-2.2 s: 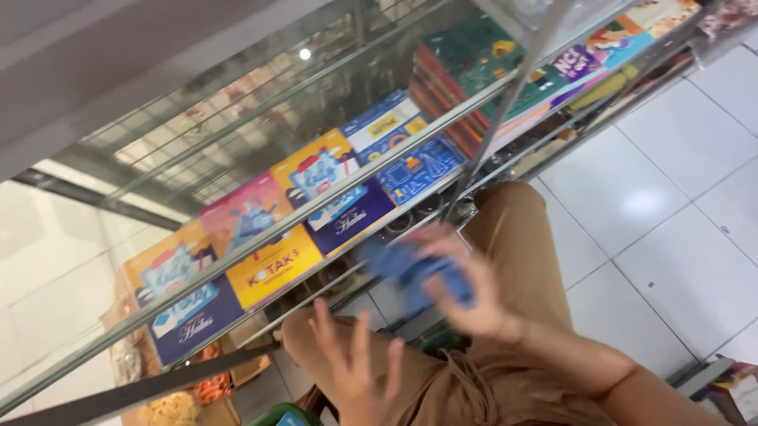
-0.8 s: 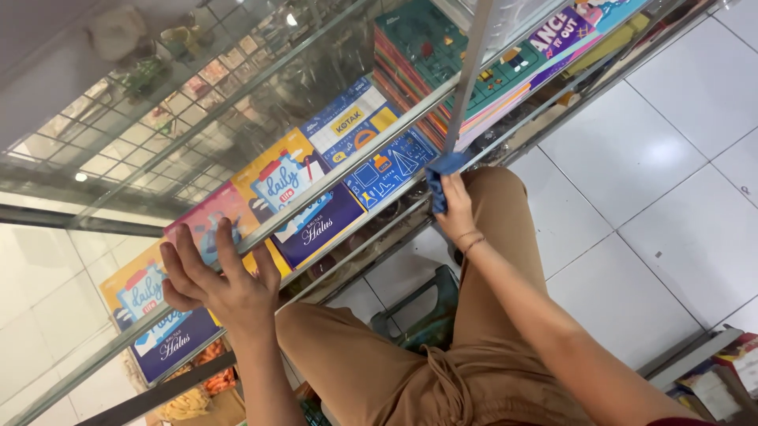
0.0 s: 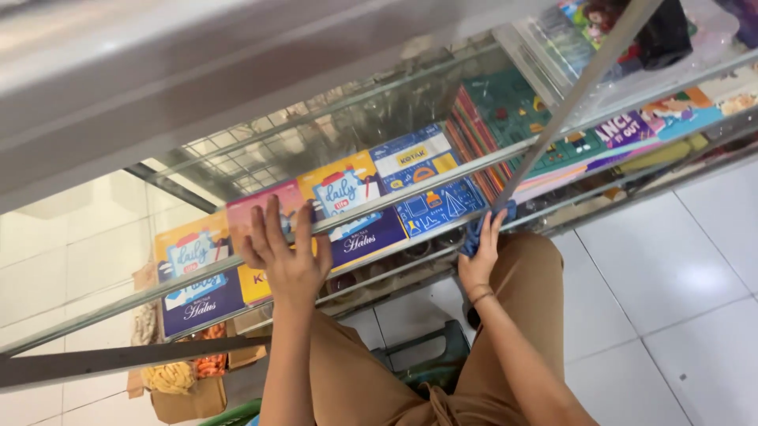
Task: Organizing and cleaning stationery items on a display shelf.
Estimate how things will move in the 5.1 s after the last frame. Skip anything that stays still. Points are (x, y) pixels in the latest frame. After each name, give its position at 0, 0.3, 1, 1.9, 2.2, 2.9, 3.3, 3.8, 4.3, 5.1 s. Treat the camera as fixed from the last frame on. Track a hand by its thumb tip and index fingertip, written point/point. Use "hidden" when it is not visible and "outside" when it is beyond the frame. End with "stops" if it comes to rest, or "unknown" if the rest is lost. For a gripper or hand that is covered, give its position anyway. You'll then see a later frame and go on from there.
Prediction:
blue cleaning cloth: (483, 228) (465, 253) (166, 255) (432, 149) (384, 188) (50, 332) (63, 240) (56, 262) stops
left hand: (314, 230)/(303, 207) (341, 231)/(322, 207) (199, 264)/(157, 234) (457, 177)/(462, 149) (390, 223)/(403, 198) (79, 357)/(69, 324) (96, 250)/(71, 247) (353, 306)/(337, 286) (435, 253)/(419, 220) (424, 258)/(409, 229)
right hand: (471, 237)/(489, 209) (462, 250)/(472, 237) (455, 251)/(456, 222) (426, 247)/(428, 226) (451, 258)/(447, 241) (437, 280)/(432, 266) (438, 229)/(450, 212) (446, 209)/(470, 212) (446, 199)/(488, 187) (457, 208)/(483, 196)

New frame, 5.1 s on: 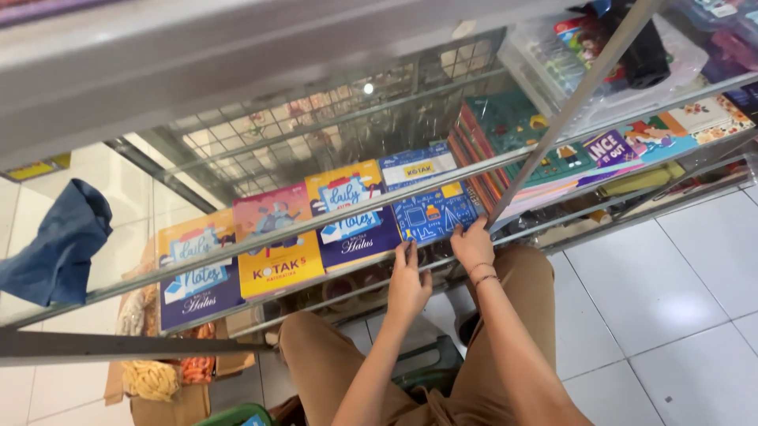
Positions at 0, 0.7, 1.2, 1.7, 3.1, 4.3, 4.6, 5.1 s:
blue Kotak notebook stack: (428, 193) (430, 198) (453, 267) (415, 196) (403, 165) stops
Daily Notes notebook stack: (353, 214) (353, 214) (353, 214) (353, 214) (349, 213) (368, 244) (400, 276) (396, 365)
left hand: (427, 271)/(412, 242) (427, 277)/(418, 249) (420, 312)/(415, 294) (370, 256)/(354, 233) (371, 282)/(332, 264) (350, 282)/(347, 288) (379, 310)/(368, 306) outside/(347, 413)
right hand: (459, 226)/(484, 215) (449, 228)/(469, 213) (490, 331)/(512, 310) (460, 270)/(494, 234) (392, 246)/(398, 230) (422, 259)/(426, 248) (441, 287)/(438, 284) (446, 384)/(447, 352)

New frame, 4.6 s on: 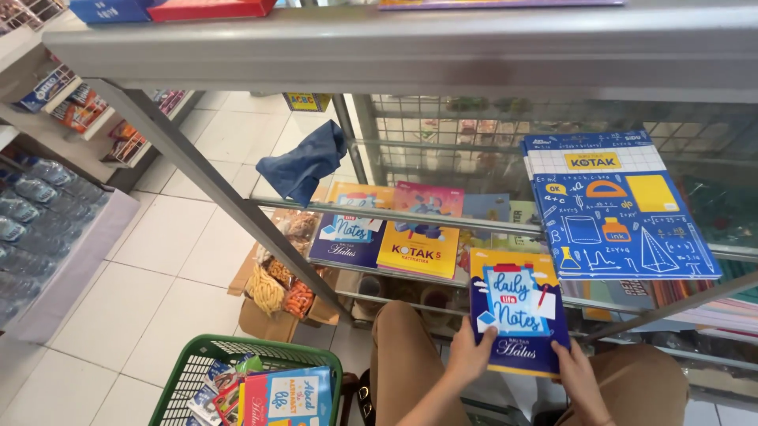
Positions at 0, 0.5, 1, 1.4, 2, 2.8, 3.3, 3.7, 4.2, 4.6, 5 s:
Daily Notes notebook stack: (519, 310) (485, 388) (442, 211) (447, 198) (451, 204) stops
pink-yellow Kotak 5 notebook stack: (422, 230) (422, 230) hidden hidden hidden (436, 294) (433, 318) (330, 372) (490, 240) (536, 191) (534, 200)
left hand: (493, 328)/(480, 320) outside/(423, 403) (393, 231)/(401, 220) (352, 230)/(386, 232) (410, 276)/(392, 259) (410, 280)/(412, 284) (408, 346)/(407, 326) outside/(295, 397) (401, 306)/(424, 296) (359, 275)/(348, 272) (339, 264)/(317, 248)
right hand: (555, 344)/(550, 340) outside/(541, 408) (487, 246)/(481, 239) (497, 231)/(484, 234) (464, 267)/(464, 267) (466, 295)/(471, 283) (460, 330)/(464, 313) outside/(383, 372) (558, 312)/(555, 262) (594, 240)/(582, 211) (605, 232)/(610, 216)

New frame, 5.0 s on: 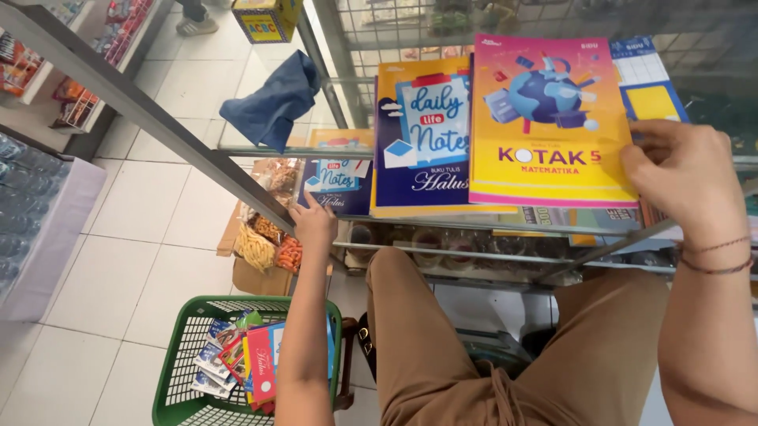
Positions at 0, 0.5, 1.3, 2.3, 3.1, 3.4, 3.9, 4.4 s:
blue cleaning cloth: (275, 103) (275, 103) (275, 103) (285, 215) (318, 176) (345, 192) (395, 193) (319, 179)
Daily Notes notebook: (338, 174) (342, 160) (367, 152) (415, 102) stops
left hand: (329, 207)/(303, 191) (335, 193)/(309, 182) (291, 211)/(284, 178) (272, 222)/(271, 209) (328, 196)/(325, 161) (372, 202)/(376, 187) (408, 221)/(417, 208) (331, 197)/(328, 186)
right hand: (630, 153)/(635, 134) (663, 162)/(678, 129) (656, 286)/(640, 260) (526, 314)/(510, 294) (431, 218)/(433, 207) (453, 221)/(456, 205) (433, 223)/(427, 208) (333, 189)/(319, 171)

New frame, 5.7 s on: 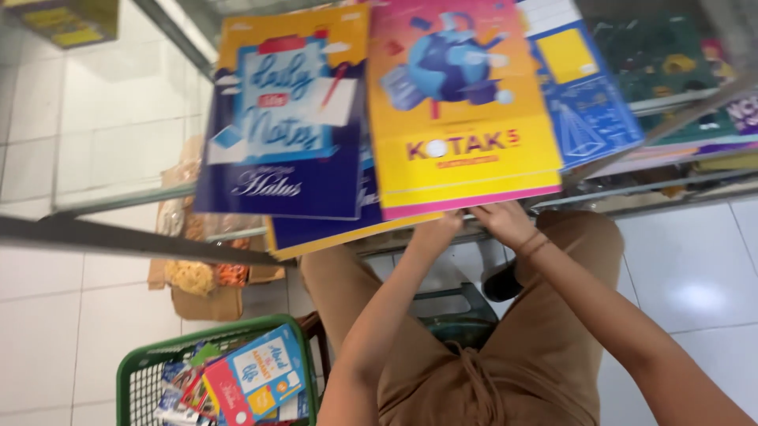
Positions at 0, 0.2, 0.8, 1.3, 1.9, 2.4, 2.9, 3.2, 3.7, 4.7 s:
blue cleaning cloth: hidden hidden hidden hidden hidden (402, 185) (402, 185) (388, 179) (539, 145) (315, 216)
Daily Notes notebook stack: (338, 234) (338, 234) (338, 234) (338, 234) (338, 234) (364, 150) (342, 144) stops
pink-yellow Kotak 5 notebook stack: (459, 104) (459, 104) (459, 104) (459, 104) (450, 101) (443, 77) (460, 71) stops
Daily Notes notebook: (287, 114) (287, 114) (287, 114) (287, 114) (287, 114) (271, 92) (270, 85) stops
left hand: (454, 209)/(456, 199) (515, 202)/(520, 191) (397, 211)/(394, 203) (396, 202)/(391, 192) (419, 252)/(428, 256) (378, 175)/(372, 157) (361, 170)/(357, 166) (381, 209)/(371, 180) (517, 174)/(519, 151) (350, 223)/(333, 191)
right hand: (481, 214)/(466, 203) (531, 214)/(522, 199) (549, 210)/(549, 191) (538, 224)/(539, 204) (477, 180)/(464, 161) (473, 135)/(456, 101) (454, 153)/(455, 136) (393, 205)/(379, 180) (534, 170)/(531, 152) (374, 211)/(361, 193)

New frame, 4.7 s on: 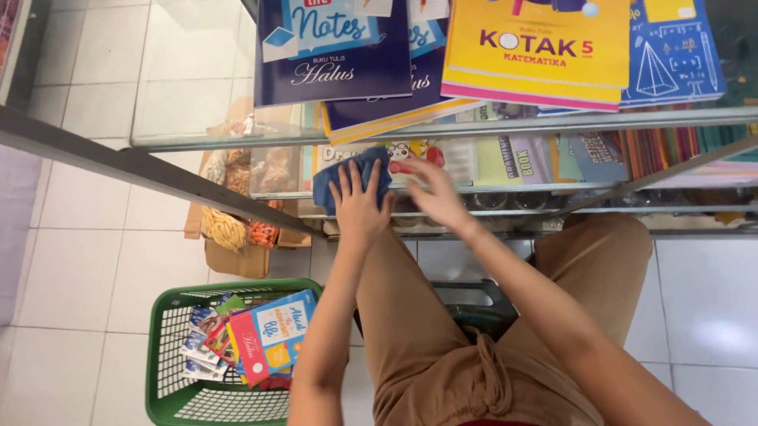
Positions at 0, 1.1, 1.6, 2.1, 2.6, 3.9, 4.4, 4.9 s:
blue cleaning cloth: (351, 178) (264, 172) (275, 198) (475, 190) (546, 186) hidden hidden hidden
left hand: (383, 192)/(370, 157) (289, 190)/(289, 159) (305, 207)/(275, 189) (495, 210)/(478, 182) (563, 204)/(545, 173) (491, 262)/(500, 245) (483, 259)/(493, 242) (528, 243)/(528, 202)
right hand: (408, 182)/(398, 162) (512, 206)/(510, 200) (511, 214)/(509, 206) (562, 235)/(560, 223) (607, 271)/(607, 259) unknown

